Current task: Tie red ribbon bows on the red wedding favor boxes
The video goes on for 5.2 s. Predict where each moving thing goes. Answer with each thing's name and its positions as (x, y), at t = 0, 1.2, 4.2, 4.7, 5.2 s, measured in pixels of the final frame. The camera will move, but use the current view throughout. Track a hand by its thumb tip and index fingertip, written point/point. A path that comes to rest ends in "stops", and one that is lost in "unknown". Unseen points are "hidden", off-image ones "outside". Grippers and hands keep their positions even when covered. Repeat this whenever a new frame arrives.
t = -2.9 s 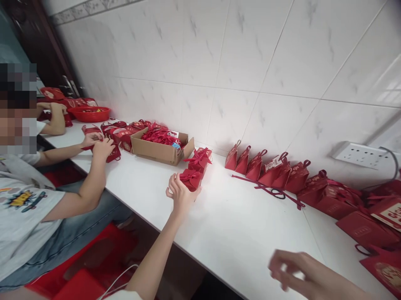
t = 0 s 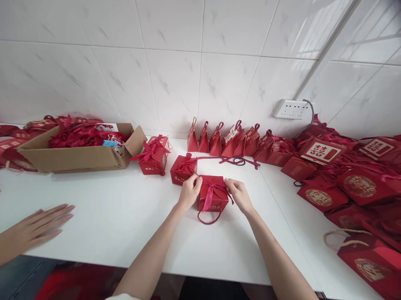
right hand: (224, 177)/(231, 191) (230, 185)/(226, 179) unknown

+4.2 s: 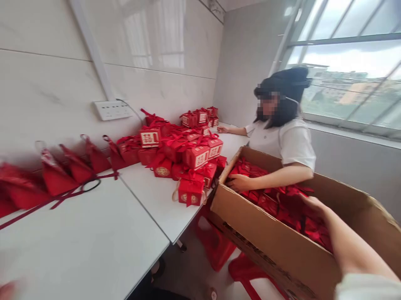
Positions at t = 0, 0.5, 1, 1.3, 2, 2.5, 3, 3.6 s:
red favor box with ribbon bow and red cord handle: outside outside outside (14, 279) (26, 278) (38, 271) (28, 279) (36, 275)

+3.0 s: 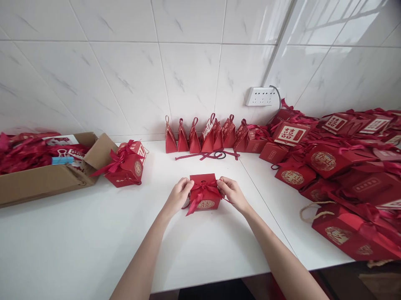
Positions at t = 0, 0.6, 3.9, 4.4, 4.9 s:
left hand: (195, 181)/(188, 191) (195, 183)/(188, 191) (199, 187)/(197, 190) (191, 190)/(190, 184) (135, 171)/(103, 176)

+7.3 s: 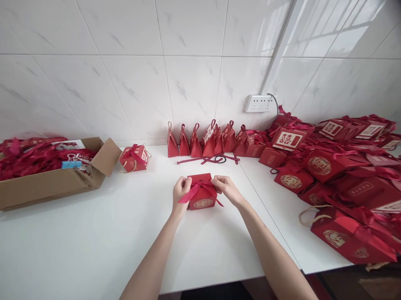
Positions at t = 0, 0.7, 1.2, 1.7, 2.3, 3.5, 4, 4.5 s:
red favor box with ribbon bow and red cord handle: (201, 192) (204, 192) (208, 190) (235, 190) (297, 223) outside hidden hidden
left hand: (193, 177)/(188, 189) (193, 180)/(190, 190) (203, 186)/(198, 188) (198, 182)/(198, 189) (274, 220)/(267, 212) (253, 213)/(250, 216) (252, 213)/(250, 217) (249, 213)/(250, 220)
right hand: (209, 180)/(218, 189) (214, 180)/(223, 187) (220, 200)/(215, 171) (240, 209)/(250, 179) (319, 266)/(353, 224) outside outside outside

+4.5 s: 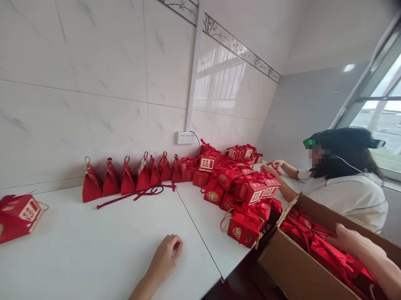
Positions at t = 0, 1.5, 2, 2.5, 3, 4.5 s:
red favor box with ribbon bow and beige rope handle: hidden (167, 233) (167, 232) (168, 232) (150, 266) (157, 275)
left hand: (180, 243)/(182, 251) (133, 229)/(138, 228) (158, 239)/(149, 257) (159, 241)/(153, 259) (83, 255)/(71, 271) (137, 271)/(130, 278)
right hand: (312, 223)/(323, 218) (181, 226)/(180, 219) (183, 216)/(185, 231) (186, 213)/(191, 223) (212, 209)/(220, 220) (173, 275)/(176, 279)

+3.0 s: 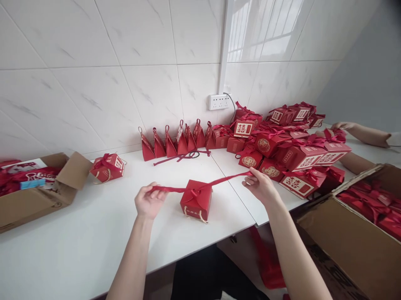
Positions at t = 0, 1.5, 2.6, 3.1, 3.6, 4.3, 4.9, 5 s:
red favor box with ribbon bow and beige rope handle: (197, 200) (202, 207) (197, 209) (201, 215) stops
left hand: (154, 186)/(150, 194) (188, 202)/(184, 205) (179, 199)/(175, 206) (188, 210)/(179, 217) (189, 211)/(184, 212) (195, 203)/(191, 215) (198, 198)/(197, 203) (197, 202)/(199, 206)
right hand: (250, 167)/(257, 178) (214, 209)/(216, 213) (219, 208)/(230, 218) (203, 201)/(200, 207) (204, 200)/(199, 201) (202, 200)/(197, 201) (202, 200)/(200, 203) (202, 199)/(201, 203)

